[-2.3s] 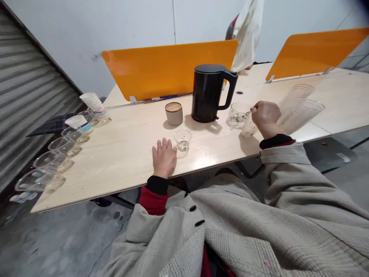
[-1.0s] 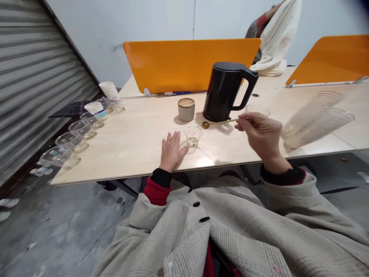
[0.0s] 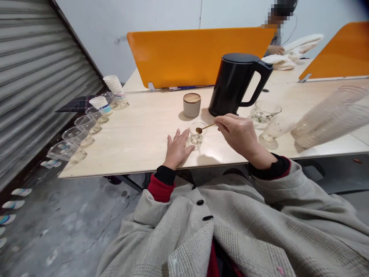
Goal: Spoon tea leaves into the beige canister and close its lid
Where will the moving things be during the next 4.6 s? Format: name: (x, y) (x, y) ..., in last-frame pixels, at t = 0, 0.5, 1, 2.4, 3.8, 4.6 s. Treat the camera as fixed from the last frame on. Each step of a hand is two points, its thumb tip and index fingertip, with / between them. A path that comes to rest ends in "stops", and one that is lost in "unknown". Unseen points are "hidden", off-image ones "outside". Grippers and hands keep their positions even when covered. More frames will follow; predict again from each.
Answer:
long gold spoon: (208, 126) (207, 127) (292, 93) (275, 112) stops
right hand: (217, 121)/(211, 125) (217, 126)/(210, 129) (317, 95)/(307, 89) (204, 146)/(207, 133) (207, 144)/(207, 133) (202, 140)/(208, 121)

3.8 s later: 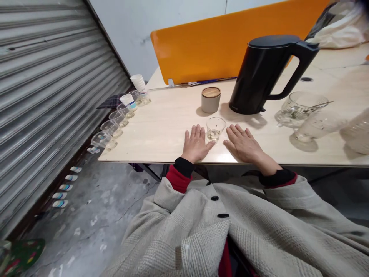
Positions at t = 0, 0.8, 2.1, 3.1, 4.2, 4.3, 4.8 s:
clear plastic cup with tea: (215, 129) (215, 129) (143, 104) (143, 105) (142, 105) (142, 105) (142, 99)
right hand: (224, 141)/(226, 129) (219, 135)/(228, 116) (144, 108)/(150, 102) (144, 110)/(148, 104) (144, 112)/(148, 105) (144, 112)/(147, 103) (175, 135)/(175, 130)

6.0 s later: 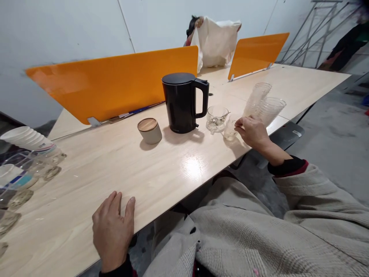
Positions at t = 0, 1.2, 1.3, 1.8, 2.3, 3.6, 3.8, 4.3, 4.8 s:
clear plastic cup: (232, 128) (171, 154) (165, 154) (162, 157) stops
beige canister: (150, 133) (150, 133) (150, 133) (150, 133) (150, 133) (178, 183) (176, 180) (174, 181) (183, 175)
round wooden lid: (147, 125) (147, 125) (147, 125) (147, 125) (147, 125) (178, 178) (174, 177) (171, 176) (201, 145)
left hand: (130, 199)/(124, 193) (131, 198)/(126, 193) (131, 198)/(127, 193) (132, 198)/(127, 193) (132, 198)/(127, 193) (155, 202)/(145, 186) (176, 197)/(160, 179) (185, 186)/(164, 172) (193, 184)/(167, 172)
right hand: (236, 127)/(235, 127) (177, 152)/(179, 156) (171, 154)/(172, 158) (168, 156)/(169, 162) (165, 148)/(156, 139) (174, 197)/(162, 164) (169, 197)/(160, 165) (165, 196)/(158, 166) (195, 150)/(195, 134)

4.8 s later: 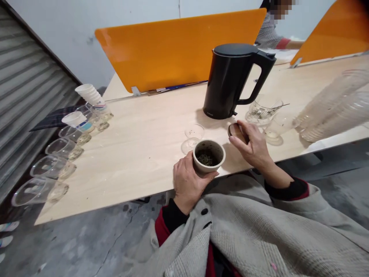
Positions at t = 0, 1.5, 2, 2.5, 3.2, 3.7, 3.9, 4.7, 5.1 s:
long gold spoon: (277, 107) hidden (274, 98) (273, 104) (277, 99) (276, 101) (274, 105) (289, 104) (244, 119)
round wooden lid: (237, 134) (236, 141) stops

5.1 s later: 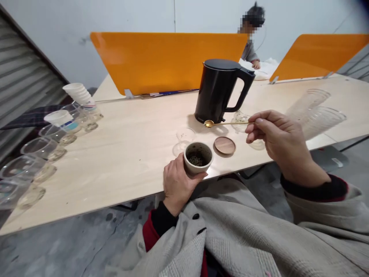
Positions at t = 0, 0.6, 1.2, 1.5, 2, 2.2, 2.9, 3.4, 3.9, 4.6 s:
long gold spoon: (229, 123) (216, 141) (215, 140) (209, 125) (201, 127) (195, 135) (204, 124) (264, 108) hidden hidden
right hand: (250, 119)/(251, 121) (231, 130)/(231, 135) (233, 131)/(233, 133) (231, 120)/(229, 123) (220, 127)/(213, 129) (213, 135)/(205, 138) (226, 126)/(218, 128) (280, 110)/(271, 108) unknown

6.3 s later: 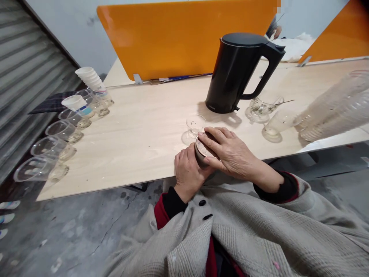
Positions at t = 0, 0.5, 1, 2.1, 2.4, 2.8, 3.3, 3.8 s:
beige canister: (205, 152) (197, 156) (168, 110) (186, 107) stops
round wooden lid: (206, 146) (198, 148) (165, 98) (186, 98) stops
left hand: (217, 160)/(197, 142) (208, 165)/(184, 140) (175, 113)/(161, 103) (191, 114)/(183, 99) (191, 114)/(184, 98) (189, 114)/(184, 98) (180, 111)/(172, 95) (185, 137)/(185, 127)
right hand: (201, 160)/(197, 135) (236, 147)/(227, 121) (225, 144)/(216, 137) (207, 141)/(205, 124) (193, 132)/(192, 113) (192, 134)/(188, 116) (223, 116)/(231, 93) unknown

